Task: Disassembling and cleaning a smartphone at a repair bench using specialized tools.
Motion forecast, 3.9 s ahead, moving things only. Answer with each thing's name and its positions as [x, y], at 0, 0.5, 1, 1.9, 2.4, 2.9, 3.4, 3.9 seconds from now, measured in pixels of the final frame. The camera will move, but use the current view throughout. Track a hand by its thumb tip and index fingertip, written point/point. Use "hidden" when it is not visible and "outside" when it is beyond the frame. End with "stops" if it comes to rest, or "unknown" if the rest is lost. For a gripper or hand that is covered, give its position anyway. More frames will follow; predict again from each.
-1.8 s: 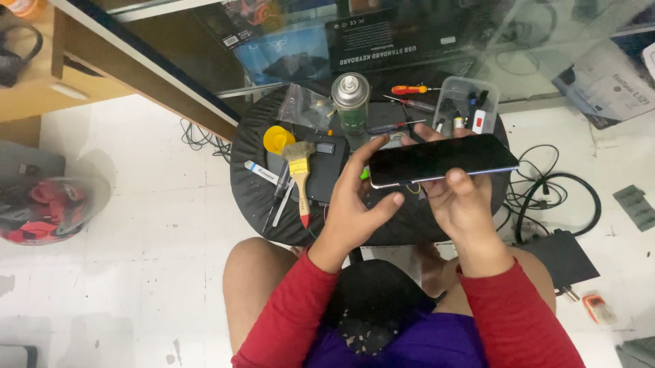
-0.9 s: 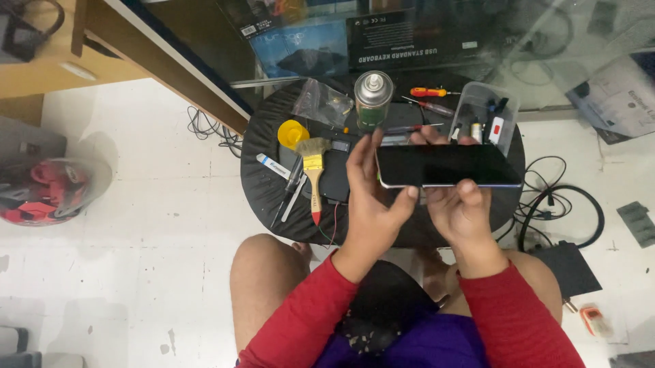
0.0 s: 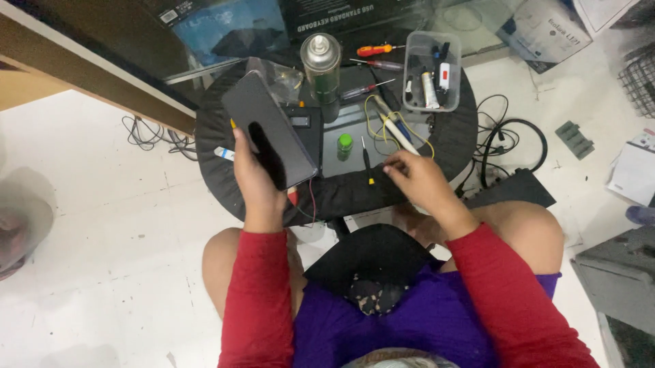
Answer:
black smartphone: [269, 130] [259, 140] [243, 154] [243, 161] [255, 155] [335, 123] [320, 123] [317, 122]
small green-capped bottle: [345, 146] [345, 146] [349, 143] [363, 94] [352, 92] stops
thin black screwdriver with yellow end: [366, 162] [361, 146] [358, 139] [352, 127] stops
left hand: [232, 125]/[253, 114] [224, 133]/[247, 117] [205, 145]/[224, 131] [212, 163]/[227, 149] [238, 155]/[235, 134] [326, 131]/[310, 105] [290, 119]/[323, 94] [270, 100]/[342, 97]
right hand: [385, 170]/[385, 163] [362, 153]/[368, 140] [340, 149]/[350, 132] [354, 104]/[372, 85] [360, 104]/[383, 74] [348, 146]/[344, 118] [343, 165]/[337, 162] [339, 160]/[337, 163]

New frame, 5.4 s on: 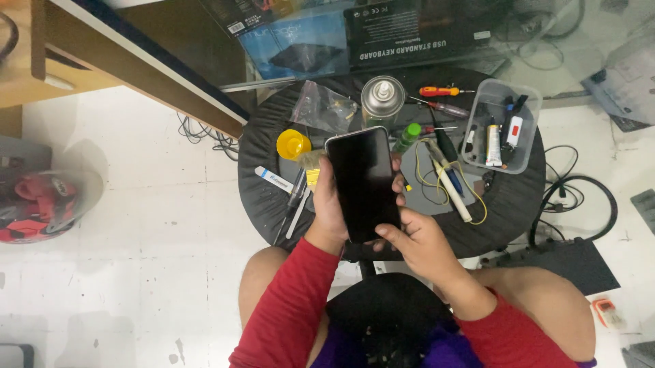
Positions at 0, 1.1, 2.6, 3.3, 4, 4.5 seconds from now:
black smartphone: [364, 184] [356, 190] [341, 189] [333, 201] [517, 138] [491, 135]
paintbrush with red-tipped handle: [312, 174] hidden hidden hidden [318, 191] [238, 162]
left hand: [319, 155]/[397, 153] [306, 156]/[384, 149] [295, 158]/[369, 153] [282, 169]/[355, 161] [339, 208]/[310, 204] [249, 177]/[245, 177]
right hand: [377, 227]/[376, 230] [372, 233]/[369, 236] [358, 227]/[357, 229] [344, 229]/[342, 222] [502, 169]/[521, 132] [477, 168]/[497, 134]

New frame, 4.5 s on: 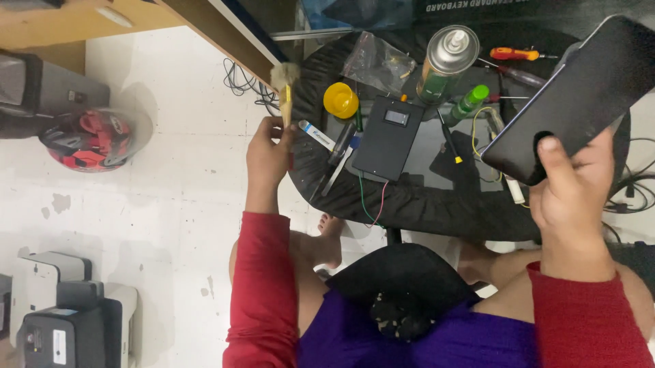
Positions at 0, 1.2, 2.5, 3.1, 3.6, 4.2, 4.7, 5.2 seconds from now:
black smartphone: [573, 100] [555, 145] [651, 177] outside [651, 147] [640, 119] [630, 141] [583, 165]
paintbrush with red-tipped handle: [286, 104] [309, 95] stops
white and blue pry tool: [317, 135] [317, 135] hidden [336, 133] [280, 137] [273, 107] [398, 113] [501, 186]
left hand: [292, 126]/[288, 126] [381, 230]/[366, 227] [325, 157]/[336, 138] [338, 142]/[345, 131] [298, 142]/[282, 142] [291, 117]/[276, 111] [404, 121]/[411, 112] [545, 166]/[556, 160]
right hand: [546, 137]/[581, 100] [534, 173]/[556, 144] [653, 175]/[654, 163] outside [653, 168]/outside [620, 161]/[636, 107] [624, 158]/[640, 123] [568, 183]/[588, 141]

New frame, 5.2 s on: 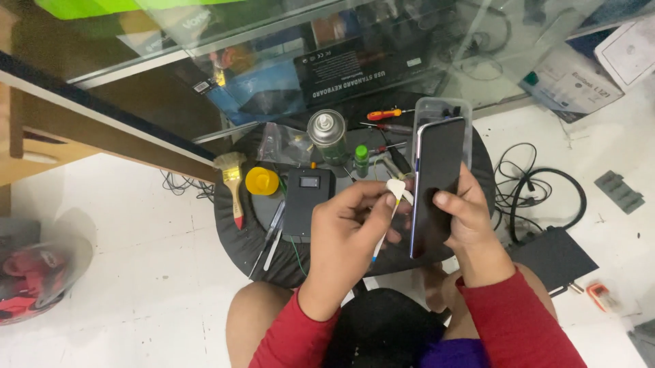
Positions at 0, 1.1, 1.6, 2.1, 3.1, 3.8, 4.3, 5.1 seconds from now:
black smartphone: [437, 187] [446, 169] [437, 170] [432, 176] [430, 177] [439, 182] [431, 184] [414, 189]
white and blue pry tool: [387, 220] [380, 204] [382, 191] [381, 191] hidden [392, 187] [366, 188] [357, 179]
left hand: [392, 200]/[400, 193] [408, 215]/[380, 170] [391, 187]/[400, 170] [386, 185]/[393, 167] [386, 187]/[387, 169] [393, 190]/[399, 170] [378, 184]/[376, 187] [368, 179]/[370, 181]
right hand: [432, 204]/[434, 169] [442, 182]/[447, 150] [427, 185]/[438, 147] [422, 192]/[436, 157] [420, 191]/[431, 161] [430, 200]/[441, 159] [423, 205]/[432, 165] [412, 203]/[416, 179]

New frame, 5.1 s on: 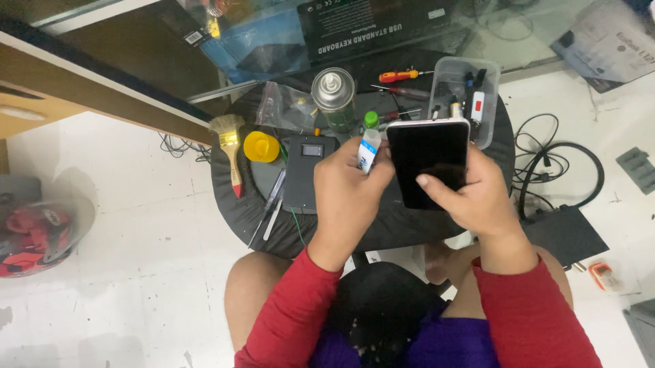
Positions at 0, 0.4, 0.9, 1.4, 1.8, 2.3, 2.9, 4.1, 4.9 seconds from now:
black smartphone: [430, 164] [428, 161] [440, 137] [427, 144] [440, 170] [432, 179] [431, 177] [430, 168] [418, 163]
white and blue pry tool: [367, 151] [354, 147] [283, 162] [306, 173] [381, 190] [385, 182] [381, 182] [379, 171] hidden
left hand: [380, 151]/[381, 153] [379, 146]/[388, 138] [302, 169]/[298, 168] [331, 173]/[308, 159] [378, 198]/[377, 194] [374, 188]/[394, 165] [370, 189]/[389, 164] [371, 183]/[378, 157] [369, 167]/[370, 147]
right hand: [426, 179]/[433, 153] [423, 172]/[431, 150] [422, 148]/[438, 117] [415, 154]/[424, 121] [440, 182]/[432, 150] [432, 193]/[425, 154] [428, 191]/[427, 148] [424, 183]/[424, 150] [417, 178]/[421, 146]

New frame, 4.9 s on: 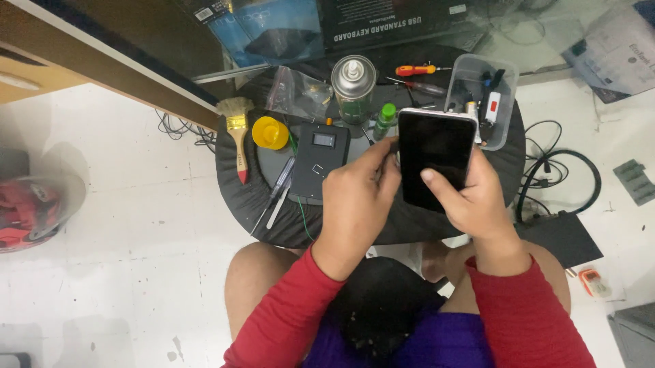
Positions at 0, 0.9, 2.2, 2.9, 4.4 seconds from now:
black smartphone: [436, 159] [441, 156] [435, 156] [422, 164] [421, 169]
white and blue pry tool: hidden hidden [399, 180] [396, 189] [401, 210]
left hand: [392, 159]/[395, 139] [400, 162]/[402, 142] [393, 181]/[395, 183] [391, 190]/[389, 197] [395, 208]/[402, 209]
right hand: [434, 175]/[441, 143] [435, 165]/[444, 140] [483, 142]/[456, 158] [455, 144]/[433, 157] [455, 148]/[435, 149]

